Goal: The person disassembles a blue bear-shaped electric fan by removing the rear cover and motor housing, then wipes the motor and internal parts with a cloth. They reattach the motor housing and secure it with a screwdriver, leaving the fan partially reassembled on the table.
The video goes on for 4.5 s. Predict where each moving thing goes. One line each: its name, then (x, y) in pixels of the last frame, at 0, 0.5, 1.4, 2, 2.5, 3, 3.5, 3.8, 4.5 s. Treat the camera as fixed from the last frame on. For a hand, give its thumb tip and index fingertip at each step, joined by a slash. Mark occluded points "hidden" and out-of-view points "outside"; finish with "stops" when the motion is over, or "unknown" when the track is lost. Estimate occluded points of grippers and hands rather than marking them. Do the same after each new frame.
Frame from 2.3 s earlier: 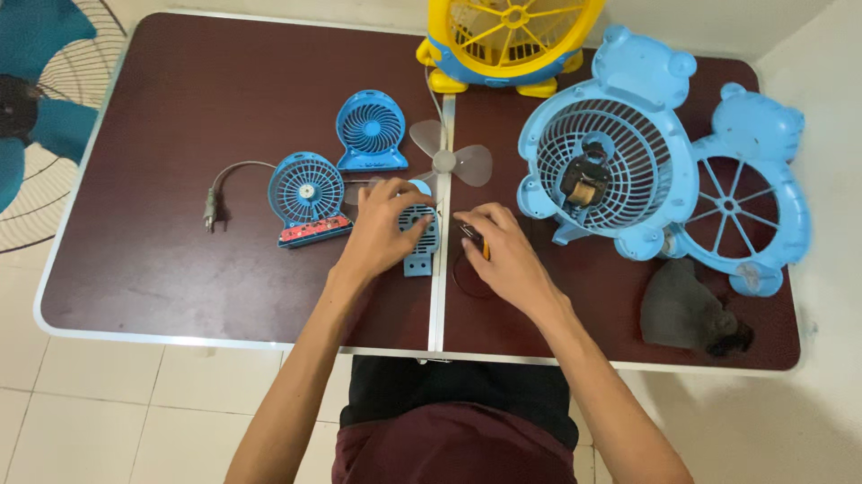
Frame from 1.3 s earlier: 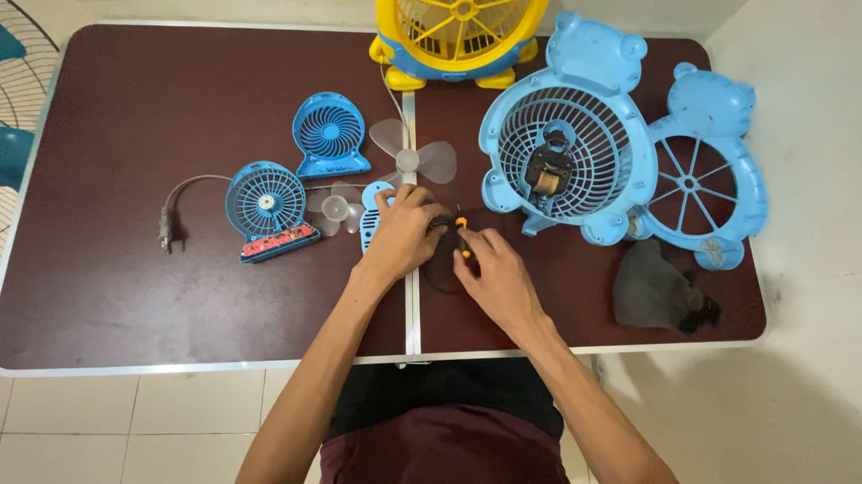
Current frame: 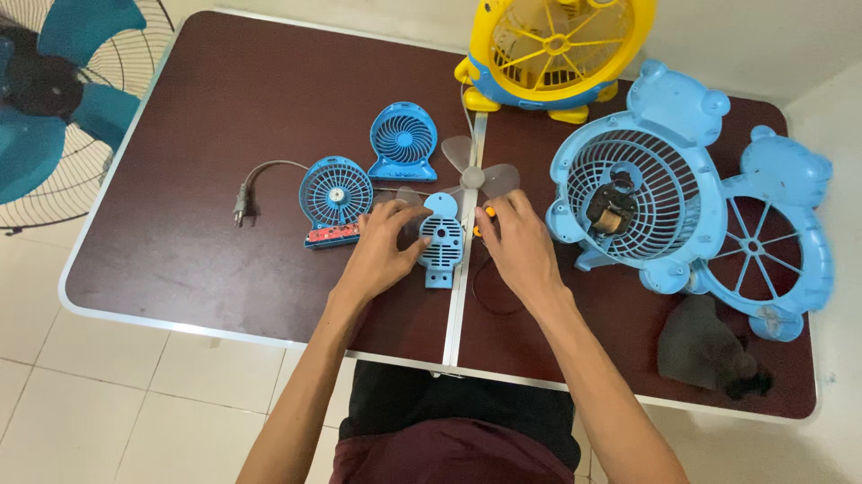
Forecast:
orange and black screwdriver: (483, 219) (487, 218) (533, 229) (568, 241) (705, 284) (782, 299) (803, 304) (814, 332) hidden
small light blue slotted motor cover: (440, 239) (437, 240) (457, 242) (509, 225) (693, 243) (792, 243) (818, 231) outside outside
left hand: (428, 244)/(429, 213) (442, 284)/(443, 212) (455, 283)/(452, 199) (484, 276)/(491, 180) (584, 289)/(638, 187) (646, 289)/(716, 195) (665, 270)/(706, 172) (712, 313)/(780, 228) (741, 345)/(817, 277)
right hand: (478, 215)/(487, 207) (474, 227)/(483, 195) (522, 231)/(544, 193) (558, 239)/(578, 210) (700, 278)/(732, 261) (788, 293)/(812, 280) (810, 292)/(837, 279) (815, 315)/(831, 308) (720, 351)/(754, 326)

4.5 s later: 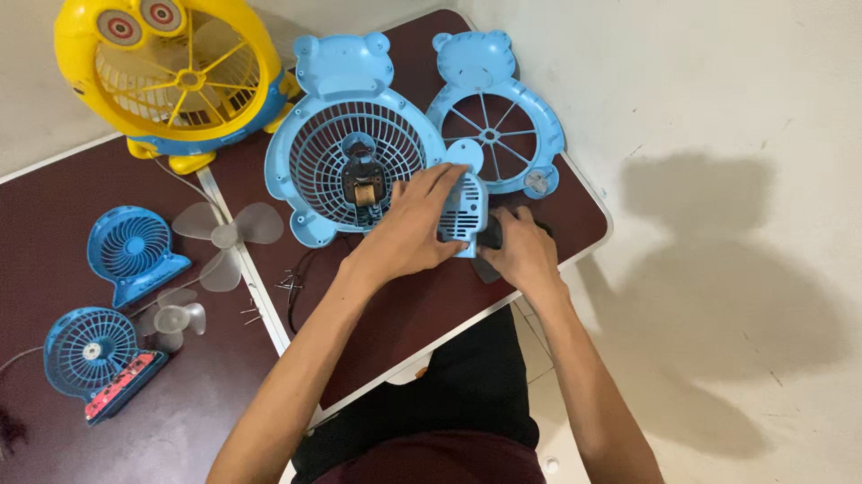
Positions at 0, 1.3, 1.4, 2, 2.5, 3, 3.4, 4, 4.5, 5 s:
orange and black screwdriver: hidden (359, 209) (357, 192) (363, 201) (383, 183) (398, 183) (406, 178) hidden hidden hidden
small light blue slotted motor cover: (463, 200) (270, 221) (279, 226) (281, 222) (296, 232) (304, 217) (272, 213) (294, 234) stops
dark gray cloth: (493, 246) (343, 220) (345, 210) (353, 227) (372, 210) (372, 209) (377, 185) (351, 196) (355, 197) (362, 219)
left hand: (461, 251)/(464, 166) (306, 270)/(251, 181) (310, 282)/(263, 185) (306, 281)/(266, 183) (311, 296)/(293, 202) (336, 279)/(268, 197) (284, 259)/(237, 188) (294, 262)/(284, 203) (293, 270)/(285, 203) (283, 274)/(287, 208)
right hand: (480, 253)/(491, 216) (312, 226)/(309, 191) (308, 206)/(308, 170) (313, 222)/(312, 191) (333, 202)/(342, 176) (348, 179)/(350, 172) (346, 179)/(360, 145) (332, 216)/(326, 185) (337, 211)/(335, 182) (333, 232)/(330, 191)

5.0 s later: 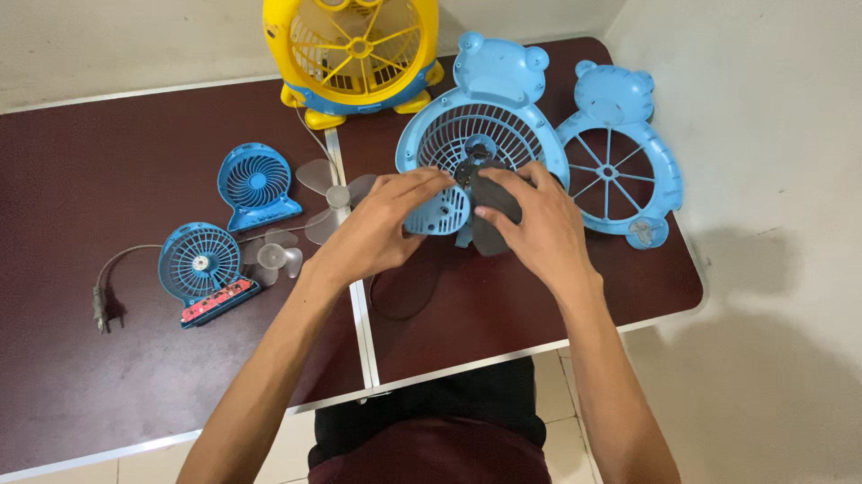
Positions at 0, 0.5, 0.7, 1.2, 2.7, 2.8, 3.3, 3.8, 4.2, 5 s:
orange and black screwdriver: hidden hidden hidden hidden (534, 191) (537, 192) (546, 199) (560, 192) (545, 200) hidden
small light blue slotted motor cover: (440, 210) (443, 192) (447, 185) (454, 176) (462, 197) (464, 194) (470, 178) (467, 175) (470, 183) (455, 196)
dark gray cloth: (493, 210) (496, 220) (496, 222) (495, 225) (502, 204) (505, 204) (505, 211) (516, 203) (505, 211) (508, 201)
left hand: (419, 239)/(452, 181) (452, 234)/(445, 148) (465, 226)/(426, 149) (461, 224)/(457, 147) (451, 237)/(477, 161) (455, 234)/(468, 151) (479, 227)/(476, 142) (460, 220)/(457, 134) (455, 228)/(470, 152) (437, 229)/(476, 167)
right hand: (479, 213)/(487, 176) (483, 206)/(491, 192) (487, 205)/(495, 193) (485, 208)/(497, 196) (485, 204)/(497, 172) (485, 199)/(500, 169) (491, 196)/(508, 175) (506, 188)/(532, 165) (496, 191)/(521, 185) (493, 198)/(513, 181)

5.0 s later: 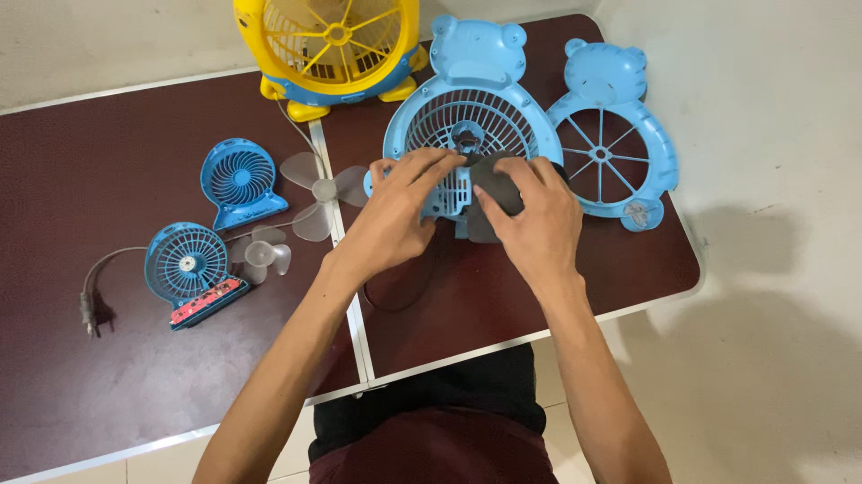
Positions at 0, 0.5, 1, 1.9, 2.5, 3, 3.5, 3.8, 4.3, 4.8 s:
orange and black screwdriver: hidden hidden (553, 197) (585, 200) (577, 206) (626, 216) (627, 226) (570, 181) (527, 138) (541, 139)
small light blue slotted motor cover: (440, 191) (462, 201) (463, 191) (502, 156) (514, 150) (515, 158) (529, 165) (467, 146) (472, 157) (465, 161)
dark gray cloth: (496, 195) (519, 207) (524, 218) (541, 220) (536, 222) (576, 227) (573, 250) (573, 261) stops
left hand: (423, 226)/(461, 161) (426, 223)/(484, 172) (445, 213)/(494, 171) (469, 193)/(524, 139) (511, 214)/(506, 111) (517, 214)/(506, 119) (529, 218)/(528, 127) (471, 198)/(464, 109) (467, 199)/(473, 121) (465, 202)/(464, 128)
right hand: (481, 192)/(501, 173) (501, 198)/(505, 166) (504, 219)/(517, 185) (532, 209)/(548, 185) (523, 215)/(540, 187) (576, 219)/(591, 194) (588, 218)/(597, 194) (549, 184)/(548, 159) (490, 165)/(488, 130) (481, 178)/(483, 136)

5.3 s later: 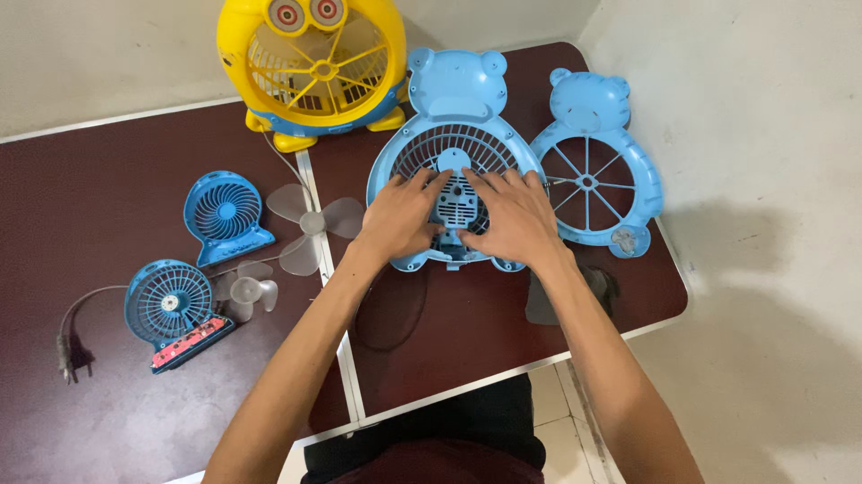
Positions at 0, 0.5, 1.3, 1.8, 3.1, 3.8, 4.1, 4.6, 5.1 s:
left hand: (437, 235)/(448, 169) (435, 234)/(446, 170) (438, 233)/(442, 168) (417, 225)/(443, 159) (419, 212)/(433, 184) (438, 220)/(435, 174) stops
right hand: (461, 238)/(469, 170) (452, 237)/(471, 170) (455, 239)/(467, 173) (453, 239)/(466, 170) (451, 245)/(458, 174) (453, 240)/(463, 174) (455, 240)/(462, 174) (454, 243)/(462, 174) (480, 221)/(460, 165)

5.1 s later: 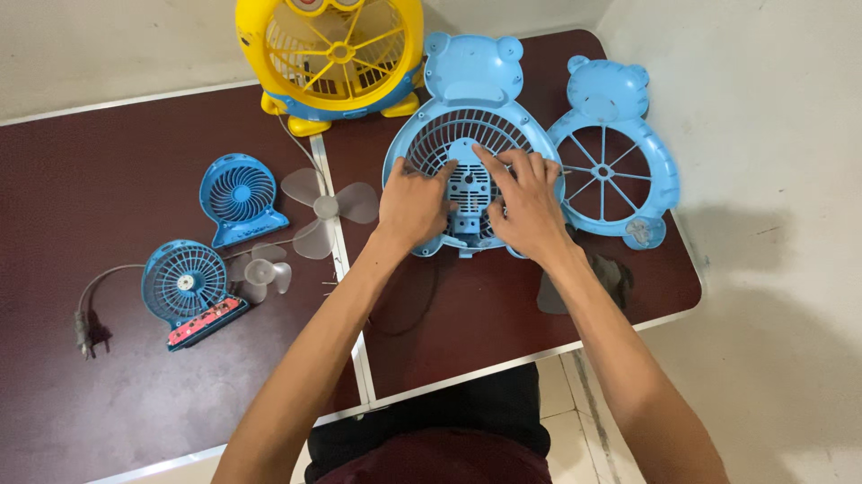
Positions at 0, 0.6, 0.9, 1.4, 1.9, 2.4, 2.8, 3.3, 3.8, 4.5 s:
orange and black screwdriver: (567, 168) (511, 175) (427, 192) (357, 251) (364, 240) (502, 183) (548, 185) (554, 181) (524, 164) (514, 167)
small metal screw: hidden hidden hidden hidden (346, 274) (393, 222) (417, 199) (443, 173) (465, 151) (465, 151)
left hand: (453, 208)/(451, 162) (428, 192)/(437, 153) (362, 225)/(369, 210) (340, 288)/(346, 272) (335, 282)/(337, 273) (380, 227)/(379, 218) (471, 197)/(473, 192) (489, 193)/(488, 179) (468, 220)/(470, 163) (467, 229)/(468, 159)
right hand: (496, 207)/(478, 149) (509, 194)/(486, 132) (413, 191)/(415, 137) (344, 250)/(332, 217) (352, 238)/(345, 206) (497, 168)/(517, 134) (541, 173)/(557, 145) (547, 168)/(562, 142) (513, 152)/(524, 142) (501, 159)/(511, 148)

